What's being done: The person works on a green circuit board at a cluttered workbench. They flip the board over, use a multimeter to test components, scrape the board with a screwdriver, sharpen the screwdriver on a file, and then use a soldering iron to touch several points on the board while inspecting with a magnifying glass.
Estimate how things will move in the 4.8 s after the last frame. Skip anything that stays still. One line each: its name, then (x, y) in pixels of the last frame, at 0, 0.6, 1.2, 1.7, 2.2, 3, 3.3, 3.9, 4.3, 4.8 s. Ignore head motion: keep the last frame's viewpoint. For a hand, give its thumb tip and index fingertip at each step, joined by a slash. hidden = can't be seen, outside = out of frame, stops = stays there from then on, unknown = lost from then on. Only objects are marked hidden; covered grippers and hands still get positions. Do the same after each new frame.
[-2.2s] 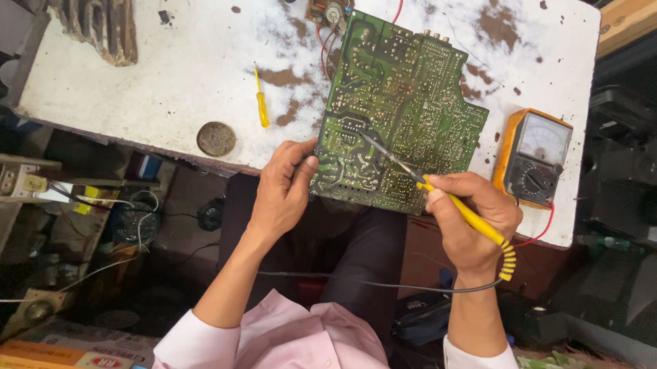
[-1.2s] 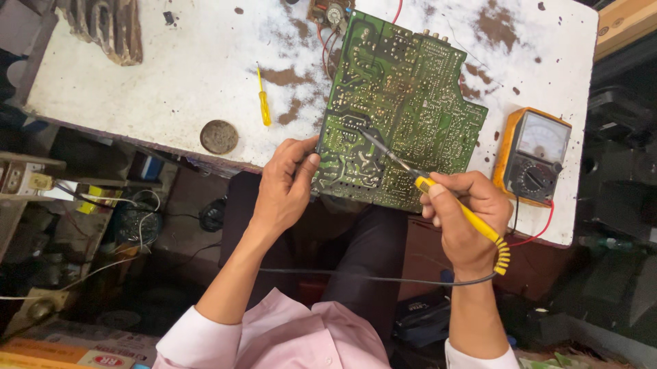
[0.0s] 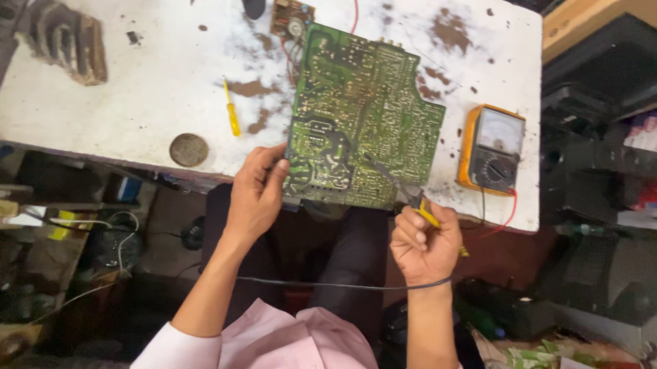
green circuit board: (361, 118) (366, 132) (367, 130) (370, 126) (370, 119) (370, 118) (369, 120) (353, 128) (356, 128) (350, 127)
yellow-handled soldering iron: (421, 208) (435, 238) (508, 311) (450, 220) (431, 198) (431, 196) (431, 197) (461, 244) (481, 254) (533, 182)
left hand: (285, 161)/(289, 145) (287, 170)/(289, 157) (300, 121)/(303, 105) (303, 110)/(320, 112) (300, 110)/(316, 104) (300, 109)/(319, 102) (301, 110)/(319, 102) (287, 114)/(302, 115) (292, 112)/(305, 111) (287, 116)/(303, 111)
right hand: (440, 205)/(431, 212) (448, 237)/(430, 240) (541, 322)/(524, 318) (466, 226)/(461, 219) (446, 200)/(441, 204) (444, 198)/(439, 203) (444, 199)/(441, 205) (478, 252)/(466, 247) (495, 259)/(483, 254) (494, 189)/(511, 185)

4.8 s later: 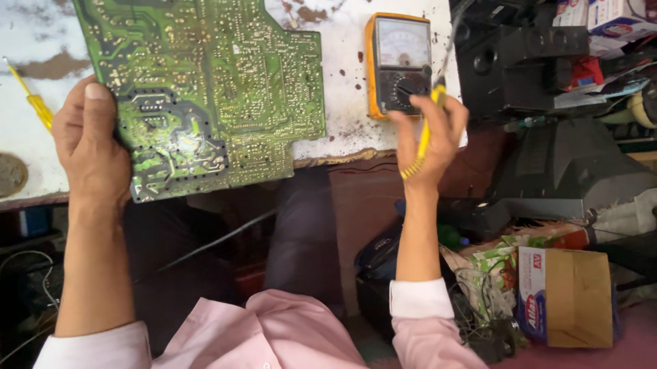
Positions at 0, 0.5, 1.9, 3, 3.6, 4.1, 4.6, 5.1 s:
green circuit board: (203, 82) (205, 78) (214, 63) (215, 63) (208, 78) (207, 80) (217, 64) (217, 64)
yellow-handled soldering iron: (437, 94) (466, 100) (325, 148) (321, 152) (395, 183) (406, 189) (338, 152) (326, 148)
orange analog multimeter: (399, 67) (411, 38) stops
left hand: (94, 91)/(126, 78) (94, 88)/(124, 81) (109, 75)/(133, 56) (111, 76)/(136, 58) (99, 86)/(124, 76) (98, 86)/(125, 74) (114, 79)/(138, 61) (111, 79)/(135, 60)
right hand: (400, 113)/(415, 104) (466, 112)/(470, 91) (339, 145)/(336, 152) (335, 148)/(333, 157) (411, 180)/(399, 187) (421, 190)/(412, 196) (353, 148)/(351, 153) (340, 143)/(338, 152)

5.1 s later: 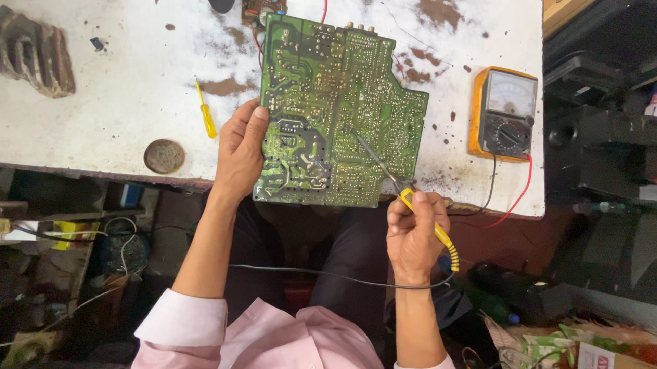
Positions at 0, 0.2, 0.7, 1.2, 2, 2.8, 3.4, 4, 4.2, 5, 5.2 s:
green circuit board: (338, 112) (339, 112) (338, 111) (337, 112) (326, 122) (336, 111) (337, 110) (335, 114) (327, 119) (337, 113) (336, 110)
yellow-handled soldering iron: (408, 196) (407, 195) (405, 196) (410, 203) (467, 246) (409, 194) (407, 192) (437, 212) (458, 238) (434, 213) (416, 195)
right hand: (422, 194)/(418, 201) (422, 194)/(415, 200) (419, 195)/(414, 202) (426, 205)/(422, 209) (483, 249)/(468, 249) (423, 194)/(420, 201) (422, 191)/(414, 197) (451, 216)/(447, 220) (475, 239)/(461, 241) (450, 213)/(446, 215) (430, 194)/(428, 198)

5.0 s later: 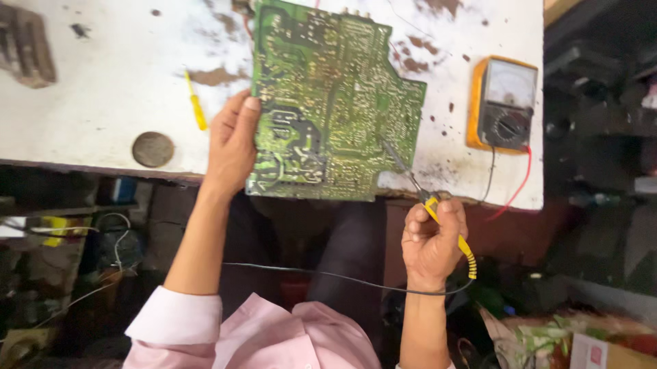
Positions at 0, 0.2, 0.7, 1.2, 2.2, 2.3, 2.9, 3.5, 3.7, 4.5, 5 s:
yellow-handled soldering iron: (431, 206) (414, 188) (407, 183) (406, 184) (426, 199) (413, 186) (408, 182) (407, 185) (430, 198) (409, 191) (404, 188)
right hand: (448, 206)/(444, 208) (428, 186)/(425, 191) (423, 181)/(419, 189) (422, 180)/(417, 189) (442, 199)/(439, 204) (429, 184)/(425, 192) (424, 178)/(420, 187) (420, 182)/(417, 190) (446, 200)/(439, 206) (425, 189)/(420, 196) (419, 185)/(415, 197)

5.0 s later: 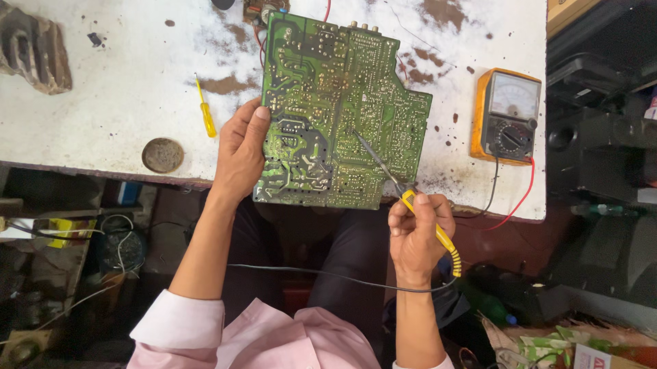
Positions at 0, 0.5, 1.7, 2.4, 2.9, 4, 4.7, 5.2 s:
green circuit board: (339, 112) (339, 111) (354, 108) (344, 108) stops
yellow-handled soldering iron: (409, 198) (407, 197) (482, 239) (500, 264) (488, 261) (491, 237) (481, 228) (428, 203)
black magnifying glass: hidden hidden hidden hidden hidden (257, 258) (379, 171) (368, 168)
left hand: (264, 110)/(281, 96) (264, 110)/(282, 96) (275, 107)/(279, 94) (259, 157)/(254, 158) (260, 145)/(257, 140) (268, 303)/(269, 297) (373, 220)/(362, 212) (360, 221)/(356, 204)
right hand: (424, 195)/(419, 207) (422, 196)/(417, 202) (501, 239)/(479, 250) (522, 266)/(493, 276) (507, 262)/(491, 264) (511, 236)/(492, 242) (498, 234)/(489, 233) (440, 204)/(438, 210)

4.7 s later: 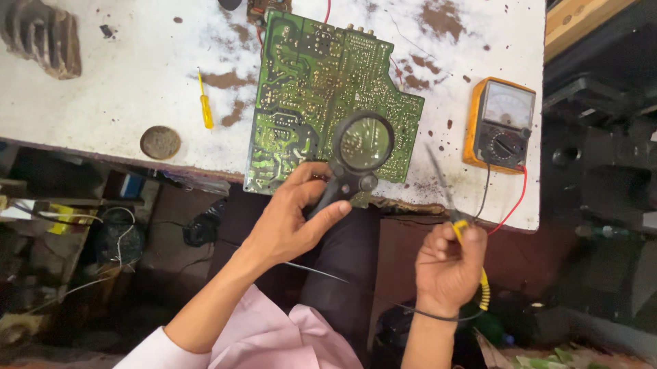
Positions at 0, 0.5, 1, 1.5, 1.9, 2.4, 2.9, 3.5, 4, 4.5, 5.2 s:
yellow-handled soldering iron: (460, 228) (407, 199) (396, 193) (395, 192) (396, 192) (393, 192) (414, 208) (427, 216) (396, 194) (395, 193) (406, 206)
left hand: (346, 208)/(338, 201) (335, 209)/(332, 194) stops
right hand: (476, 234)/(467, 233) (418, 200)/(417, 206) (407, 193)/(407, 200) (407, 192)/(405, 201) (409, 191)/(406, 199) (405, 192)/(402, 198) (426, 212)/(424, 217) (441, 220)/(438, 224) (410, 192)/(407, 200) (409, 190)/(404, 196) (419, 208)/(416, 215)

